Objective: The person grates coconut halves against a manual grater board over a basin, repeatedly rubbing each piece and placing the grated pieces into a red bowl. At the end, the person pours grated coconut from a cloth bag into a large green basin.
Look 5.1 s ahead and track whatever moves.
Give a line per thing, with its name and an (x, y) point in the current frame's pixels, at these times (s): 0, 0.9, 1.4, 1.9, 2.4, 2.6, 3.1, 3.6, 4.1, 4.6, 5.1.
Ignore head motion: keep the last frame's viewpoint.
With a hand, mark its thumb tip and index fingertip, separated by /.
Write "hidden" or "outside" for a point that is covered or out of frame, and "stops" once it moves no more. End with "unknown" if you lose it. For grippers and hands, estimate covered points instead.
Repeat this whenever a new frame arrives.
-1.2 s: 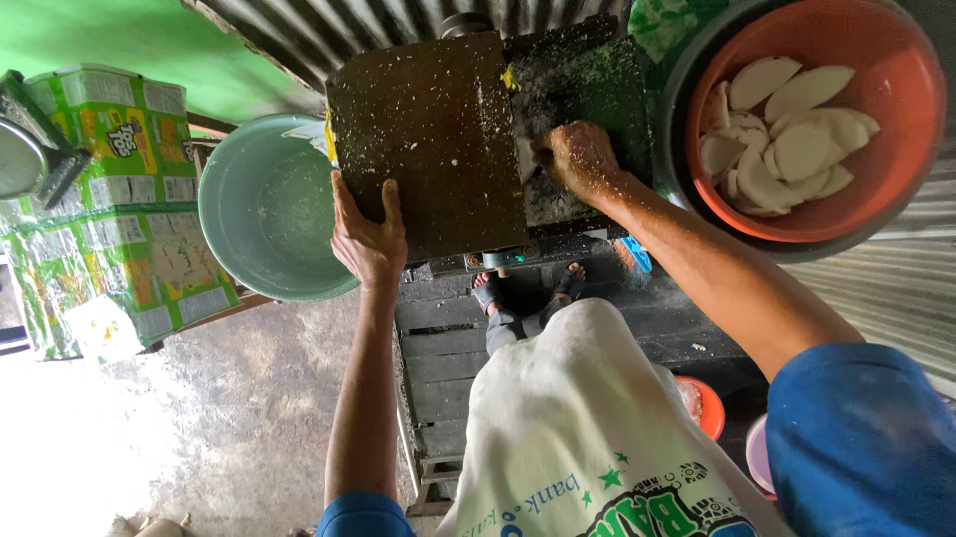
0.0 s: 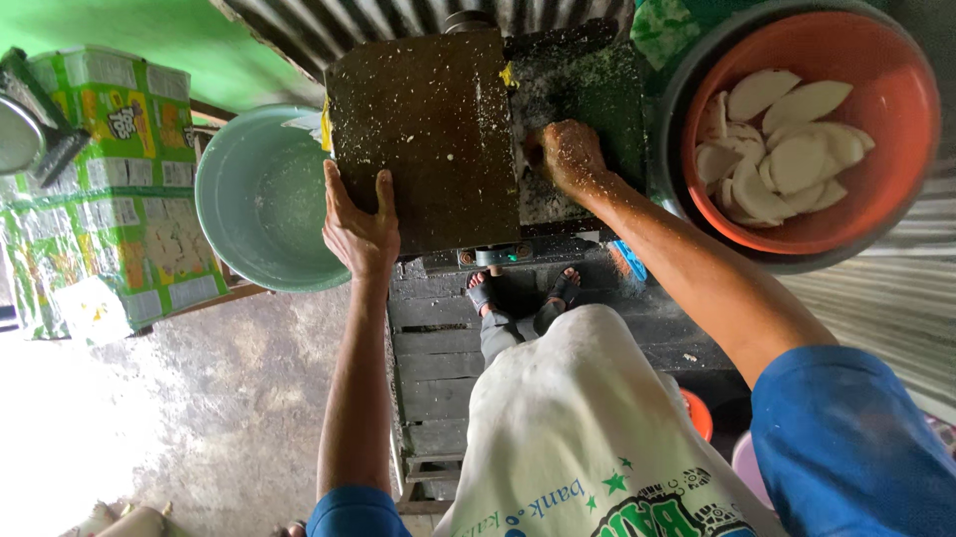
pink plastic ladle: hidden (338, 213) (338, 213) (362, 213) (365, 219) (330, 229) (343, 297) (384, 313) (396, 281) (305, 263) (387, 253)
translucent plastic chute cover: (311, 125) (311, 125) (311, 125) (311, 125) (311, 125) (311, 125) (355, 206) (308, 210) (228, 216) (273, 215) (265, 219)
white coconut piece: (523, 155) (409, 256) (360, 300) hidden hidden hidden hidden hidden hidden hidden hidden
left hand: (385, 171)/(321, 158) (415, 352)/(394, 337) (283, 340)/(270, 345) (228, 306)/(235, 299) (287, 250)/(297, 239) (383, 240)/(397, 226) (412, 225)/(430, 234) (368, 241)/(361, 224) (320, 244)/(311, 188) (341, 244)/(344, 200) (328, 249)/(333, 205)
right hand: (539, 145)/(529, 150) (565, 247)/(569, 237) (352, 297)/(354, 292) (342, 238)/(369, 229) (354, 222)/(375, 216) (321, 240)/(337, 227) (352, 342)/(360, 327) (386, 363)/(396, 349) (385, 312)/(402, 293) (316, 296)/(325, 267) (375, 273)/(397, 263)

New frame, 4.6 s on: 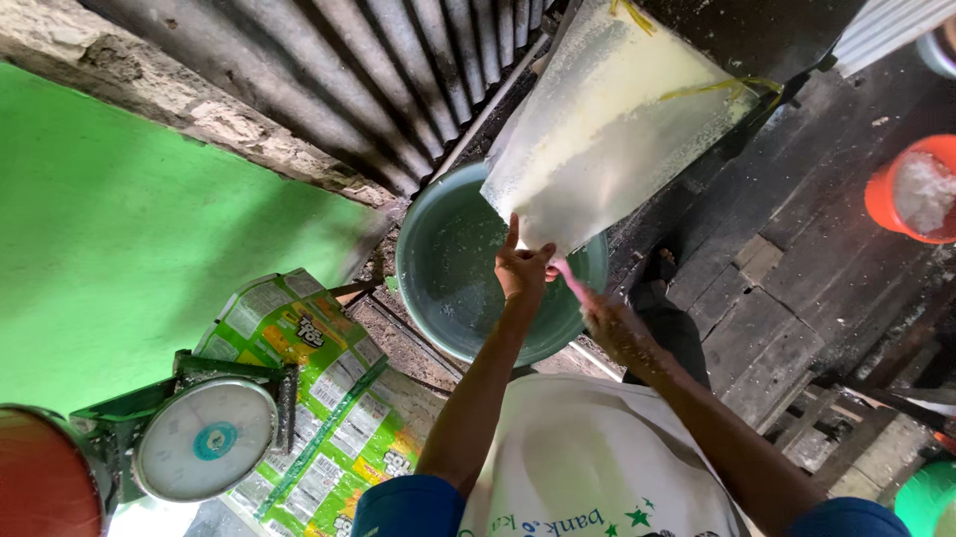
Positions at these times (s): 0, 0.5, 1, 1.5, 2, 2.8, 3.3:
pink plastic ladle: (563, 268) (667, 143) (564, 258) (544, 213) (556, 202) (573, 184) hidden
translucent plastic chute cover: (609, 131) (615, 133) (619, 137) (621, 139) (605, 151) (607, 145) (608, 136)
left hand: (553, 247)/(514, 216) (548, 260)/(510, 227) (548, 254)/(511, 223) (545, 259)/(510, 225) (550, 278)/(517, 242) stops
right hand: (581, 307)/(569, 270) (656, 191)/(655, 173) (578, 283)/(564, 249) (566, 259)/(565, 250) (573, 174)/(579, 168) (543, 256)/(546, 248) (586, 164)/(593, 160)

